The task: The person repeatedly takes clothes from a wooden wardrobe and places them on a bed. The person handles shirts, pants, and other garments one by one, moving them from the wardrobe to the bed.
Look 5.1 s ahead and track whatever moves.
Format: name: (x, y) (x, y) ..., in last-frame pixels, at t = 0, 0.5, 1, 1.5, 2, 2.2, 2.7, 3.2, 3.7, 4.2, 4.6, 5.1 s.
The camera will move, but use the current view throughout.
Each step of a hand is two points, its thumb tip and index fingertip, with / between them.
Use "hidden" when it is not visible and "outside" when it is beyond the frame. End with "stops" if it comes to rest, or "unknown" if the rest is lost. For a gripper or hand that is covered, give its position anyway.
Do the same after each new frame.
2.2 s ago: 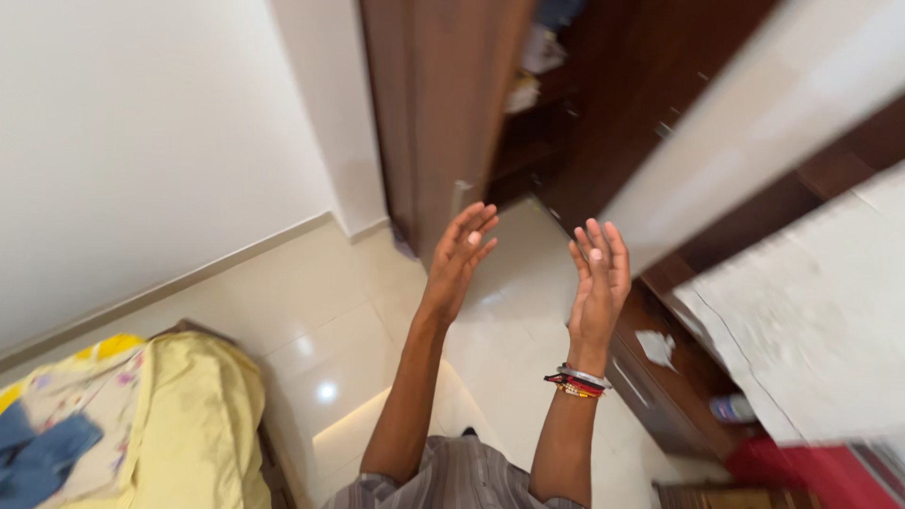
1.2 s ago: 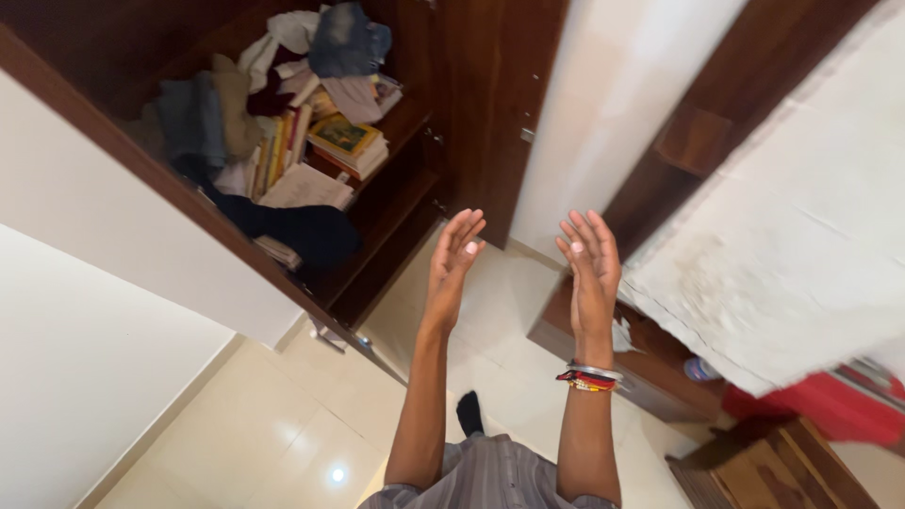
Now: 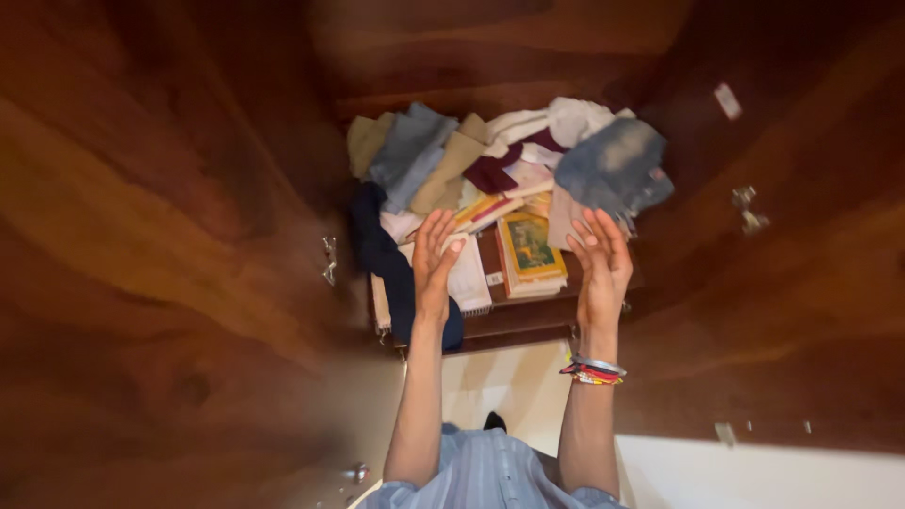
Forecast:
white shirt: (559, 122) (559, 122) (559, 122) (561, 61) (520, 55) (488, 124) (433, 166) (411, 271) (457, 315) (478, 272) (522, 163) (464, 273)
left hand: (459, 247)/(440, 211) (495, 164)/(494, 140) (506, 122)/(508, 98) (514, 81)/(526, 89) outside (477, 52)/(467, 18) (413, 241)/(426, 229) (374, 369)/(355, 356) (454, 386)/(451, 374) (459, 327)/(455, 322) (471, 223)/(456, 225) (435, 275)/(426, 262)
right hand: (590, 238)/(598, 213) (587, 150)/(591, 134) (581, 96)/(580, 83) (599, 8)/(586, 1) (573, 60)/(571, 41) (541, 82)/(549, 53) (440, 139)/(421, 139) (414, 314)/(388, 289) (434, 270)/(436, 250) (471, 220)/(475, 203) (537, 118)/(544, 100) (474, 285)/(460, 266)

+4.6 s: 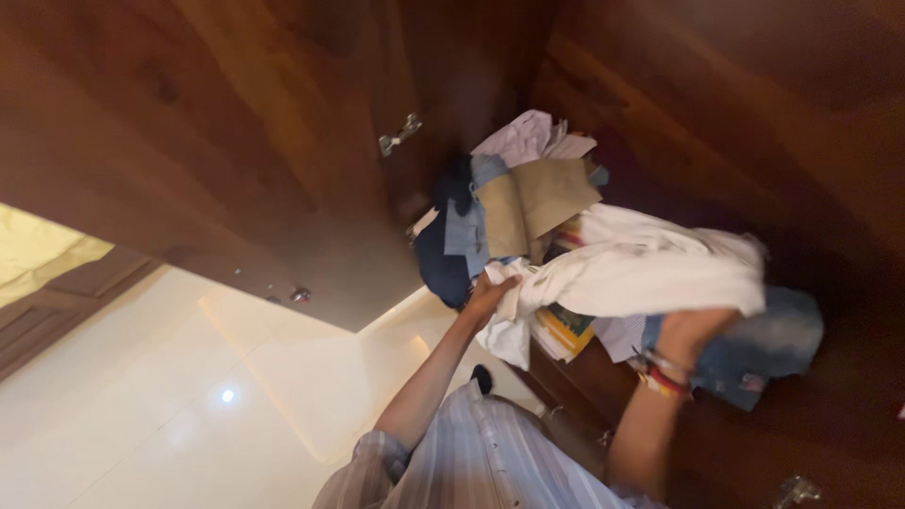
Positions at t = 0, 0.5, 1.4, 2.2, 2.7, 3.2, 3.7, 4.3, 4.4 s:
white shirt: (615, 271) (472, 307) (17, 493) outside outside outside outside outside outside
left hand: (522, 275)/(511, 261) (448, 288)/(453, 268) outside outside outside outside outside outside outside
right hand: (666, 262)/(691, 253) (460, 339)/(466, 312) (39, 477)/(24, 452) outside outside outside outside outside outside

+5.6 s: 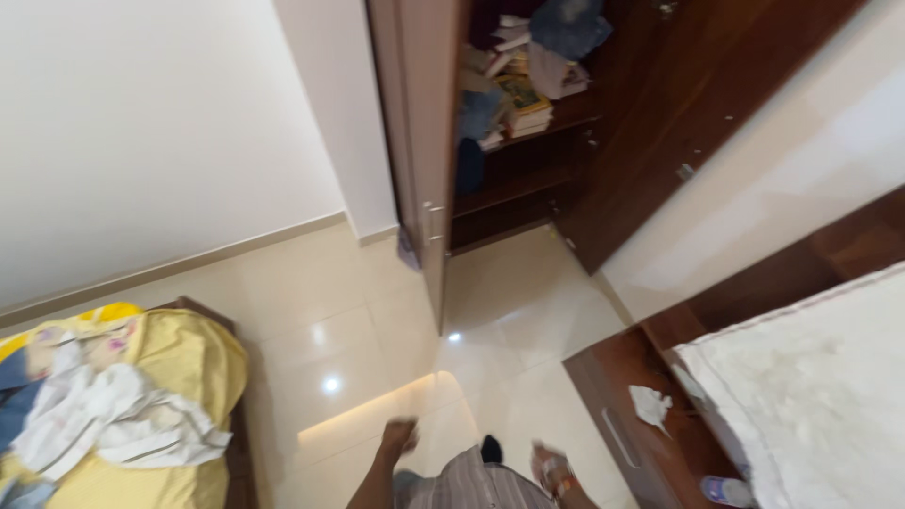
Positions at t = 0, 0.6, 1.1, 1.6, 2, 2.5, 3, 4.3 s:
faded blue denim jeans: (568, 24) (568, 24) (568, 24) (568, 24) outside outside outside (433, 313)
left hand: (424, 406)/(420, 422) (543, 122)/(528, 105) (523, 30)/(511, 15) outside outside outside outside (465, 351)/(446, 350)
right hand: (534, 415)/(531, 417) (618, 124)/(617, 108) (572, 23)/(577, 13) outside outside outside outside (471, 263)/(446, 262)

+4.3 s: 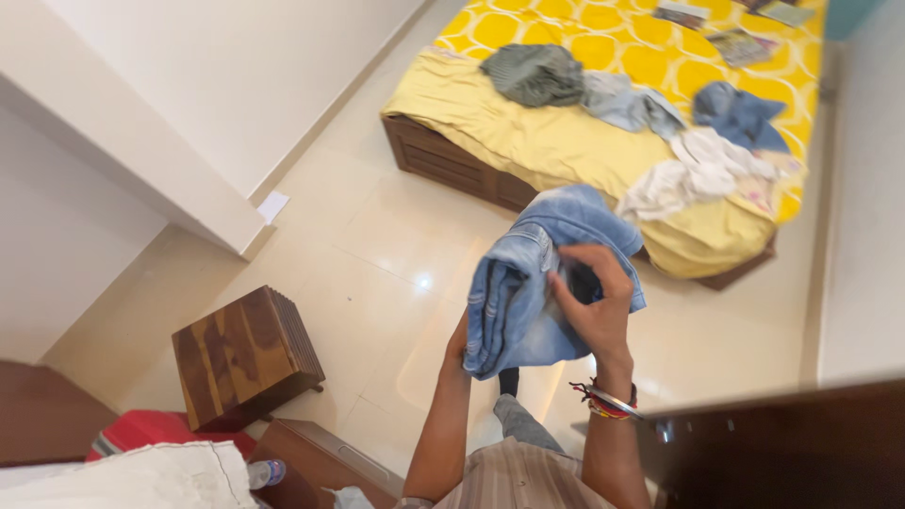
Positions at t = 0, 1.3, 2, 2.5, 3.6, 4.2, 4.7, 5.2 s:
faded blue denim jeans: (544, 280) (420, 96) (394, 55) (367, 8) outside outside (387, 35) (387, 35)
left hand: (500, 283)/(512, 279) (368, 43)/(382, 71) outside outside outside outside outside outside
right hand: (549, 274)/(563, 249) (439, 28)/outside outside outside outside outside outside outside

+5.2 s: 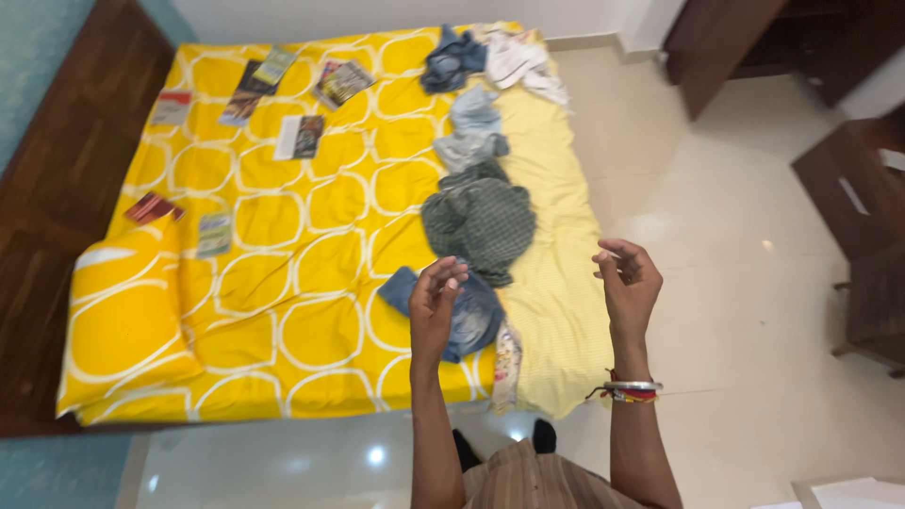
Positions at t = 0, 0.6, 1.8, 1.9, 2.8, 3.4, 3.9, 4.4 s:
left hand: (453, 282)/(452, 262) (768, 372)/(760, 322) outside outside outside outside outside outside
right hand: (602, 252)/(606, 242) outside outside outside outside outside outside outside

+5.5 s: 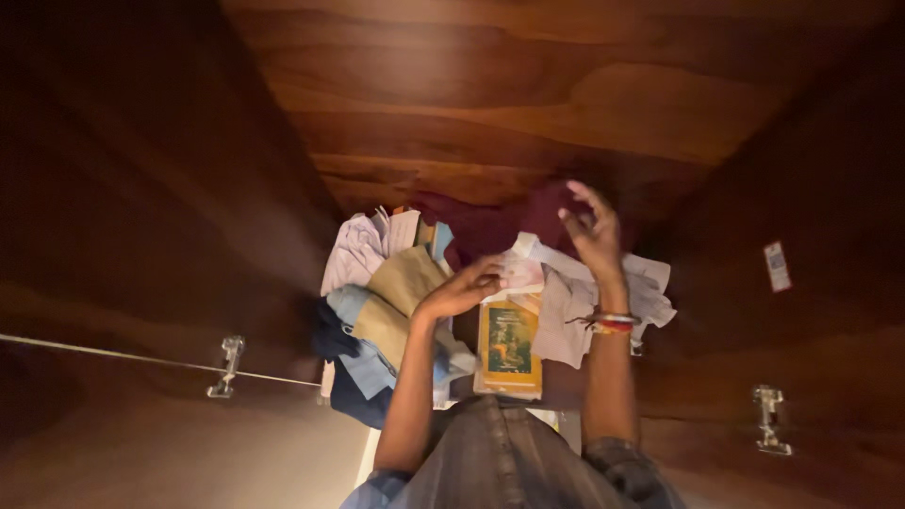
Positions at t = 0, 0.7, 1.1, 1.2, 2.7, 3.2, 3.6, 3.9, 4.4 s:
maroon garment: (509, 222) (403, 357) (337, 491) outside outside outside hidden hidden hidden
left hand: (499, 289)/(506, 261) (383, 353)/(361, 335) (330, 484)/(304, 472) outside outside outside outside outside outside
right hand: (562, 216)/(571, 188) (477, 349)/(463, 314) (381, 449)/(338, 389) outside/(264, 457) outside outside outside outside outside

